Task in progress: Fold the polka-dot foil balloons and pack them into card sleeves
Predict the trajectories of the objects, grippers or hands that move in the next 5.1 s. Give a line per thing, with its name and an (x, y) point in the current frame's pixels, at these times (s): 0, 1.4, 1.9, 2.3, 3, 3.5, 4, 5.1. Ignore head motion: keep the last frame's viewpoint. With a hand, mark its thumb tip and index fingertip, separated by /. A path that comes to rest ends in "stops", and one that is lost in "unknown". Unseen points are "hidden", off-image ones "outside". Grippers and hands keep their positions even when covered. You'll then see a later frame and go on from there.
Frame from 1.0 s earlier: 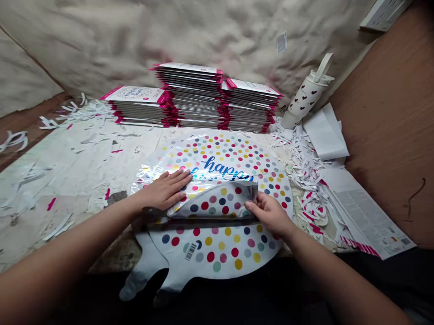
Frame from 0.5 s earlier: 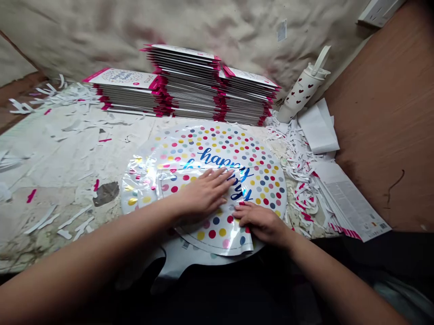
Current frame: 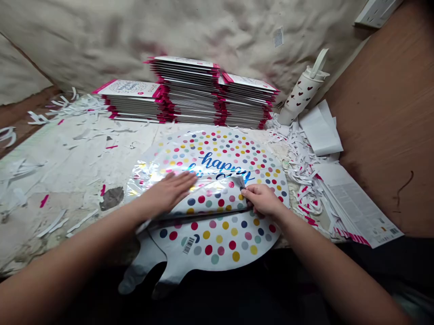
polka-dot foil balloon: (203, 199) (221, 229) (216, 193) (207, 195) (209, 186) (221, 222) (261, 174) (222, 173)
white and pink card sleeve: (359, 206) (359, 206) (359, 206) (359, 206) (364, 200) (264, 191) (246, 202) (203, 244)
left hand: (188, 191)/(196, 176) (205, 238)/(224, 223) (209, 202)/(202, 207) (208, 199)/(197, 205) (207, 183)/(206, 176) (195, 215)/(207, 197) (251, 218)/(251, 217) (223, 211)/(208, 204)
right hand: (243, 191)/(247, 201) (240, 233)/(224, 227) (227, 188)/(224, 190) (209, 195)/(204, 181) (320, 187)/(338, 177) (261, 200)/(255, 183) (258, 181)/(258, 179) (228, 174)/(225, 171)

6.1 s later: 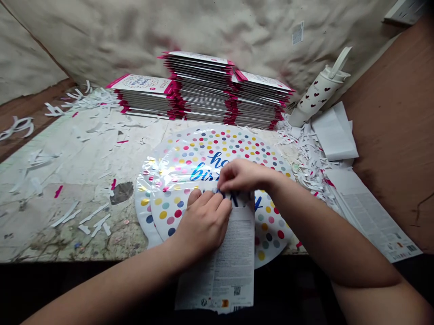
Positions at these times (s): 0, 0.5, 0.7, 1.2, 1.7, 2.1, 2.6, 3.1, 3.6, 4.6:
polka-dot foil balloon: (234, 196) (230, 180) (228, 182) hidden hidden hidden hidden hidden hidden hidden
white and pink card sleeve: (218, 253) (246, 171) (242, 171) (234, 210) (243, 243) (244, 242) (239, 195) (219, 199) (220, 186) (228, 198)
left hand: (225, 212)/(224, 215) (216, 194)/(201, 160) (225, 203)/(212, 159) (219, 204)/(220, 197) (229, 215)/(223, 229) (230, 215)/(228, 228) (222, 217)/(214, 194) (211, 242)/(218, 238) (205, 207)/(209, 203) (212, 213)/(213, 226)
right hand: (226, 189)/(222, 190) (259, 191)/(253, 181) (248, 200)/(245, 178) (268, 174)/(261, 174) (231, 211)/(225, 210) (240, 204)/(232, 201) (251, 217)/(239, 193) (241, 237)/(231, 231) (232, 217)/(218, 207) (225, 222)/(213, 218)

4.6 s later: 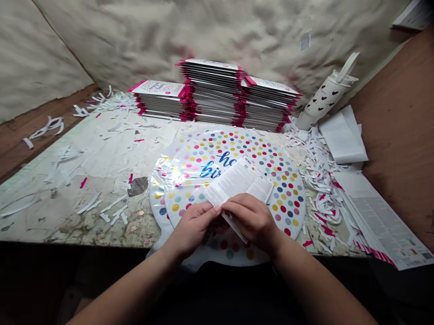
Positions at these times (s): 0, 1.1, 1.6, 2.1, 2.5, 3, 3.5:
polka-dot foil balloon: (227, 170) (227, 170) (234, 179) (236, 186) (238, 181) (232, 184) (232, 153)
white and pink card sleeve: (239, 191) (148, 83) (160, 86) stops
left hand: (223, 206)/(223, 218) (145, 93)/(153, 86) (219, 189)/(221, 192) (236, 234)/(228, 235) (184, 195)/(193, 182) (176, 214)/(202, 205) (183, 157)/(181, 158)
right hand: (235, 214)/(224, 210) (278, 193)/(273, 185) (277, 239)/(258, 226) (271, 269)/(256, 232) (263, 220)/(251, 220) (301, 220)/(287, 196) (290, 153)/(288, 159)

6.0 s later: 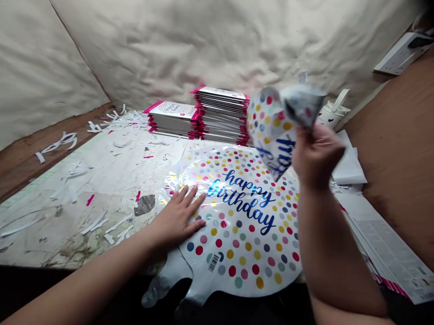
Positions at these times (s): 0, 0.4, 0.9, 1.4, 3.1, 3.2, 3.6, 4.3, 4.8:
polka-dot foil balloon: (281, 126) (227, 224) (230, 222) (233, 219) (248, 194) (242, 199) (233, 205) (238, 216) (241, 224)
left hand: (204, 223)/(206, 196) (181, 181)/(183, 186) (219, 168)/(211, 172) (228, 199)/(231, 182) (268, 247)/(274, 227) (259, 256)/(266, 235) (231, 282)/(240, 264) (256, 240)/(263, 239) (262, 203)/(266, 187)
right hand: (286, 136)/(279, 128) (248, 250)/(234, 242) (248, 253)/(234, 246) (241, 263)/(229, 241) (261, 230)/(247, 221) (263, 232)/(249, 222) (251, 248)/(235, 236) (260, 244)/(248, 239) (273, 250)/(257, 244)

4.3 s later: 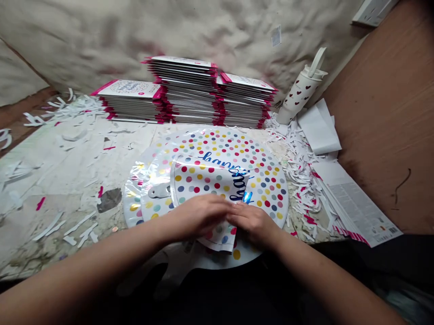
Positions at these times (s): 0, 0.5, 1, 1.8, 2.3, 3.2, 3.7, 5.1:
polka-dot foil balloon: (210, 199) (216, 205) (216, 205) (218, 203) (219, 205) (196, 192) (212, 198) (215, 194)
left hand: (226, 219)/(235, 217) (238, 182)/(242, 166) (232, 185)/(229, 165) (236, 184)/(236, 166) (231, 196)/(235, 177) (215, 231)/(212, 203) (204, 217)/(205, 197) (203, 193)/(200, 196)
right hand: (235, 222)/(223, 218) (248, 225)/(231, 222) (246, 193)/(241, 191) (254, 187)/(258, 167) (251, 220)/(240, 220) (219, 200)/(220, 176) (232, 223)/(217, 220) (210, 194)/(217, 174)

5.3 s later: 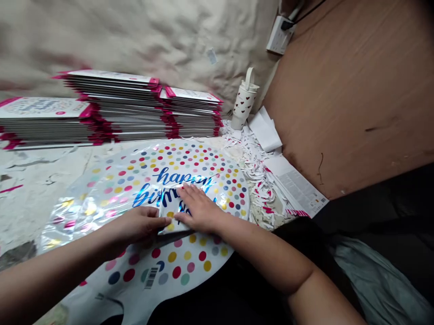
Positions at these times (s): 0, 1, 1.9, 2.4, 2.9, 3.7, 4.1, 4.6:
polka-dot foil balloon: (178, 209) hidden (200, 178) (188, 188) (182, 196) hidden hidden hidden
white and pink card sleeve: (298, 187) (298, 187) (172, 259) (179, 274) (179, 275) (183, 233) (193, 238) (201, 243)
right hand: (180, 209)/(184, 184) (189, 233)/(173, 208) (206, 181)/(206, 177) (195, 188)/(195, 185) (172, 193)/(180, 190) (188, 203)/(183, 194) (184, 211)/(175, 212) (182, 224)/(173, 228)

